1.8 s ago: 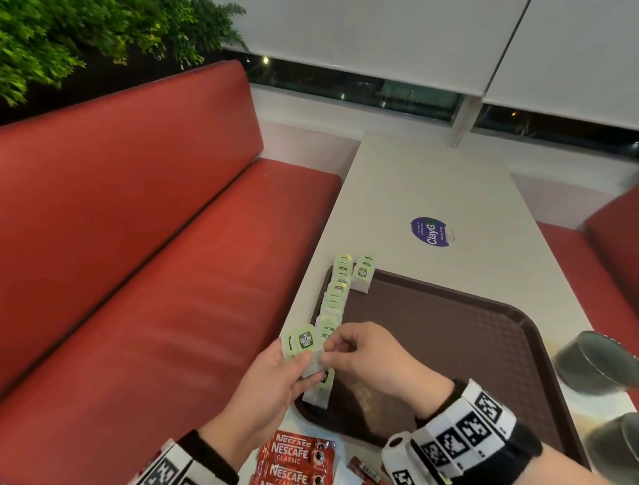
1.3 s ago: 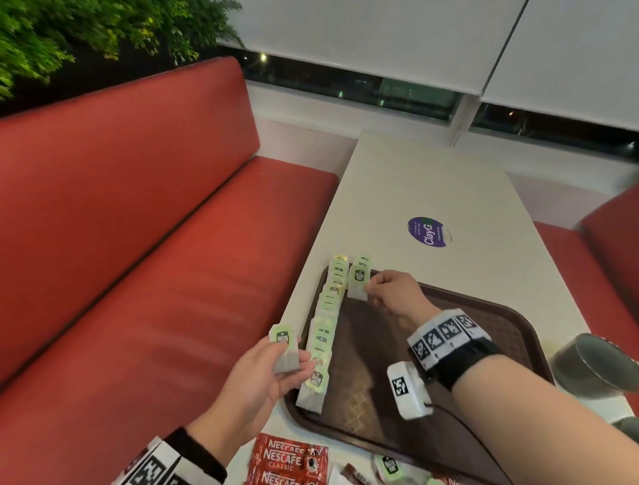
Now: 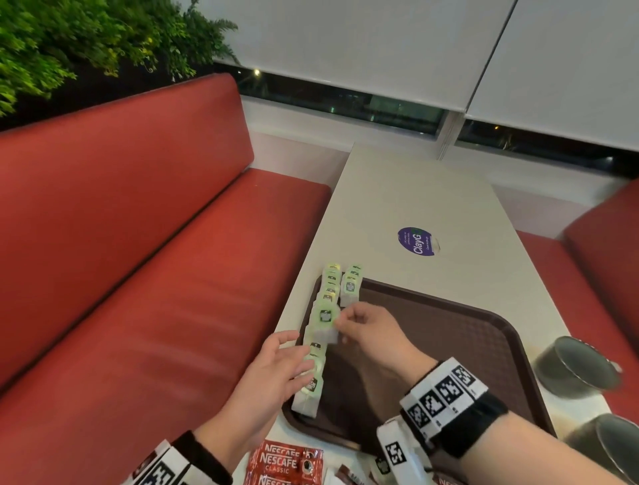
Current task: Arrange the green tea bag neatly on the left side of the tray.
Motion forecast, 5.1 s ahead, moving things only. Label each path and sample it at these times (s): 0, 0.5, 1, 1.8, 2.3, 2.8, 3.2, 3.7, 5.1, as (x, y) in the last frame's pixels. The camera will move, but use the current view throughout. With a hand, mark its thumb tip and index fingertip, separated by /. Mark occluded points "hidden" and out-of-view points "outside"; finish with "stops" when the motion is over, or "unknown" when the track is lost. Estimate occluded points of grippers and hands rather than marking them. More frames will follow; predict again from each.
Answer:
green tea bag: (324, 321) (348, 297) stops
left hand: (304, 347)/(305, 334) (280, 357)/(287, 354) (272, 363)/(280, 360) (259, 366)/(269, 358) (371, 474)/(380, 464) outside outside outside outside
right hand: (334, 322)/(338, 328) (358, 296)/(355, 298) (362, 287)/(360, 292) (402, 285)/(395, 280) outside outside outside outside outside

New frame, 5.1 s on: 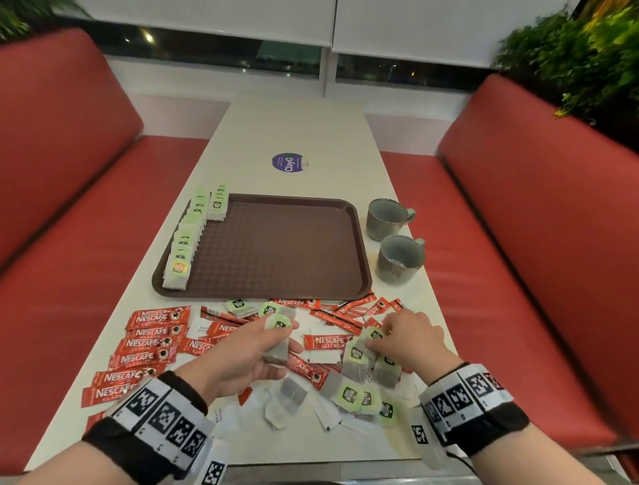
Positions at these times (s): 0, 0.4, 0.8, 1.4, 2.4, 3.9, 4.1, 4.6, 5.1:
green tea bag: (240, 307) (240, 307) (240, 307) (243, 306) hidden (209, 275) (200, 261) (210, 208) (208, 210)
green tea bag: (274, 310) (274, 310) (274, 310) hidden hidden (195, 281) (186, 276) (142, 277) (135, 272)
green tea bag: (371, 337) (371, 343) (345, 324) (176, 328) hidden hidden hidden hidden (113, 261)
left hand: (293, 327)/(300, 323) (298, 329)/(303, 320) (303, 316)/(305, 315) (203, 332)/(206, 326) (202, 312)/(210, 314) (208, 285)/(217, 275) (195, 272)/(204, 266) (146, 285)/(153, 268) (142, 281)/(149, 266)
right hand: (366, 336)/(386, 337) (369, 337)/(379, 332) (347, 316)/(352, 318) (252, 298)/(244, 295) (184, 340)/(190, 339) (218, 278)/(219, 276) (207, 269)/(213, 265) (219, 215)/(218, 211) (217, 204)/(224, 201)

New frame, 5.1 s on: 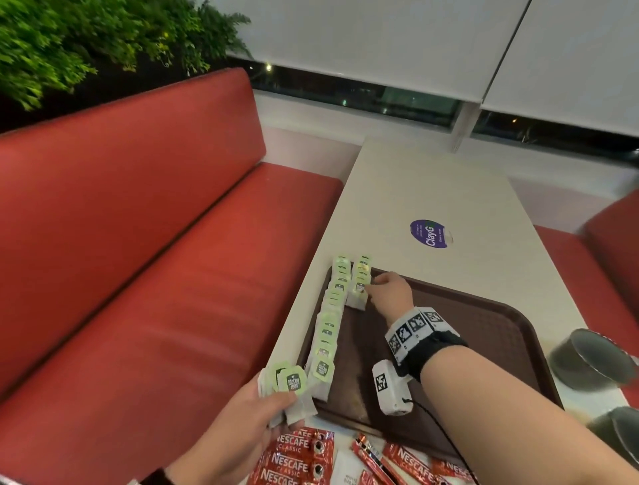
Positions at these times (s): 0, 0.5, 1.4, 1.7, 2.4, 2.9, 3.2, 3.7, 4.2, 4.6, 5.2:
green tea bag: (296, 390) (323, 375) (357, 300) (359, 297) (359, 297) hidden hidden hidden hidden hidden hidden
green tea bag: (281, 378) (299, 365) (287, 368) (300, 362) (320, 363) (357, 308) (356, 309) (358, 312) hidden hidden hidden
green tea bag: hidden hidden (270, 370) (279, 365) (297, 366) (291, 374) (289, 375) (314, 377) (358, 318) (353, 318) (356, 322)
green tea bag: hidden hidden hidden hidden hidden hidden (270, 368) (292, 369) (287, 376) (286, 374) (318, 376)
left hand: (297, 398)/(304, 375) (320, 377)/(327, 357) (293, 376)/(297, 358) (306, 372)/(308, 352) (323, 373)/(327, 353) (298, 376)/(306, 355) (297, 373)/(301, 355) (319, 376)/(325, 360) (292, 367)/(303, 358) (294, 372)/(303, 365) (328, 384)/(337, 373)
right hand: (365, 286)/(372, 283) (323, 373)/(330, 371) (368, 299)/(369, 298) (338, 317)/(339, 318) (328, 363)/(330, 361) (367, 316)/(365, 313) (366, 314)/(367, 314) (314, 374)/(320, 376) (366, 320)/(368, 320) (364, 317)/(364, 313) (321, 372)/(327, 374)

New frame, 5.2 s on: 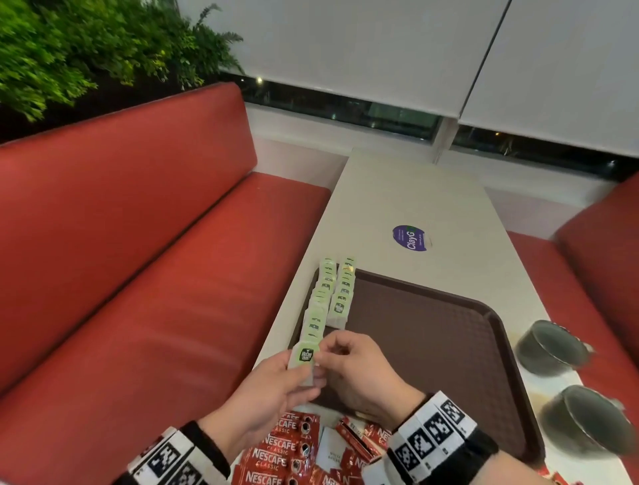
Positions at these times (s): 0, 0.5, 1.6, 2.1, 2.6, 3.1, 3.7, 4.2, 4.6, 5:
green tea bag: (305, 361) (336, 320) (339, 321) (339, 321) (339, 321) (339, 321) (339, 321) hidden hidden hidden
green tea bag: hidden hidden outside outside outside outside (428, 462) (342, 339) (333, 327) (334, 328)
green tea bag: hidden hidden outside outside outside outside (376, 436) (280, 390) (266, 388) (271, 379)
green tea bag: hidden hidden outside hidden hidden hidden (371, 410) (267, 374) (252, 372) (258, 365)
left hand: (314, 367)/(321, 358) (287, 369)/(289, 361) outside outside outside outside (394, 439)/(389, 421) (278, 394)/(292, 383) (263, 391)/(275, 377) (273, 384)/(280, 369)
right hand: (307, 356)/(312, 358) (347, 319)/(346, 318) outside outside outside outside (414, 449)/(418, 446) (348, 333)/(345, 329) (338, 322)/(341, 315) (341, 309)/(347, 304)

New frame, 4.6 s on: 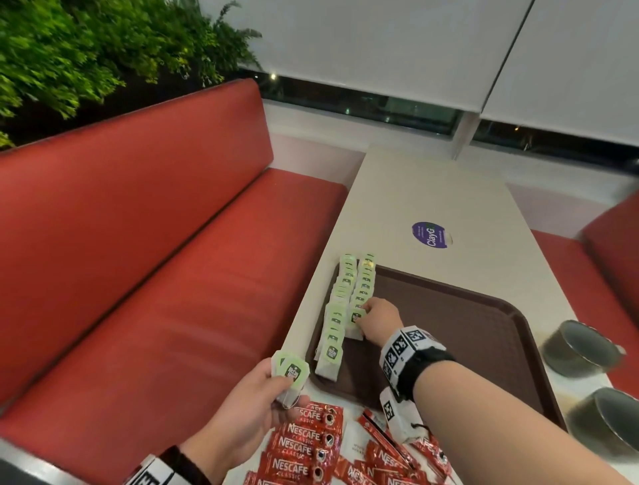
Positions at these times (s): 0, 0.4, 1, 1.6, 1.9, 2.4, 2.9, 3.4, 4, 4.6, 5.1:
green tea bag: (292, 379) (297, 371) (340, 355) (361, 338) (355, 335) (355, 335) (356, 335) hidden hidden hidden hidden
green tea bag: (279, 363) (284, 356) (326, 342) (301, 360) (294, 359) (315, 361) (378, 333) (354, 343) stops
left hand: (289, 382)/(300, 368) (299, 375)/(305, 361) (334, 349)/(349, 342) (298, 354)/(312, 356) (289, 355)/(303, 355) (312, 363)/(325, 358) (320, 366)/(325, 355) (278, 380)/(283, 375) (284, 381)/(292, 379) (491, 480)/(499, 484) outside
right hand: (360, 317)/(362, 310) (364, 305)/(370, 299) (341, 350)/(349, 356) (373, 337)/(371, 335) (365, 333)/(364, 331) (328, 352)/(333, 348) (378, 333)/(380, 341) (363, 351)/(364, 341) (408, 361)/(408, 354) outside outside

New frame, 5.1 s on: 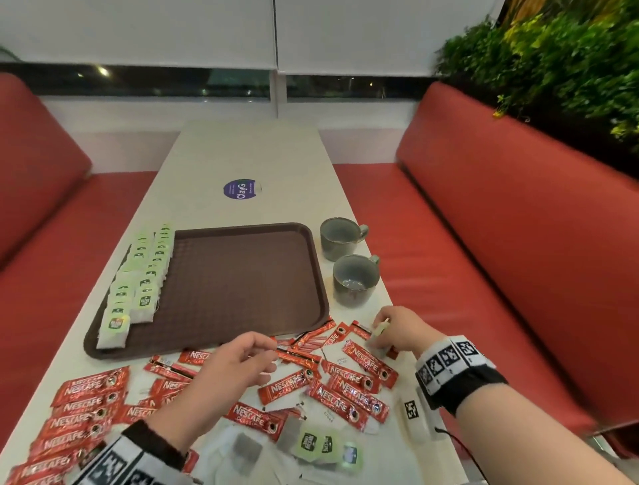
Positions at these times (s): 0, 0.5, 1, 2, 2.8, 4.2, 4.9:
green tea bag: (380, 336) (307, 367) (247, 404) hidden hidden hidden outside
green tea bag: (304, 440) (304, 440) (301, 440) (272, 396) (142, 359) (122, 316) (85, 307)
green tea bag: (329, 446) (329, 446) hidden hidden hidden (21, 373) (77, 341)
left hand: (273, 351)/(278, 348) (319, 381)/(328, 371) (262, 398)/(269, 393) (284, 384)/(299, 371) (171, 386)/(175, 334) (1, 361)/(22, 354) (45, 339)/(69, 326)
right hand: (373, 348)/(374, 331) (310, 370)/(298, 355) (300, 452)/(318, 419) (276, 382)/(265, 369) (152, 376)/(161, 370) (147, 322)/(142, 316) (56, 350)/(67, 349)

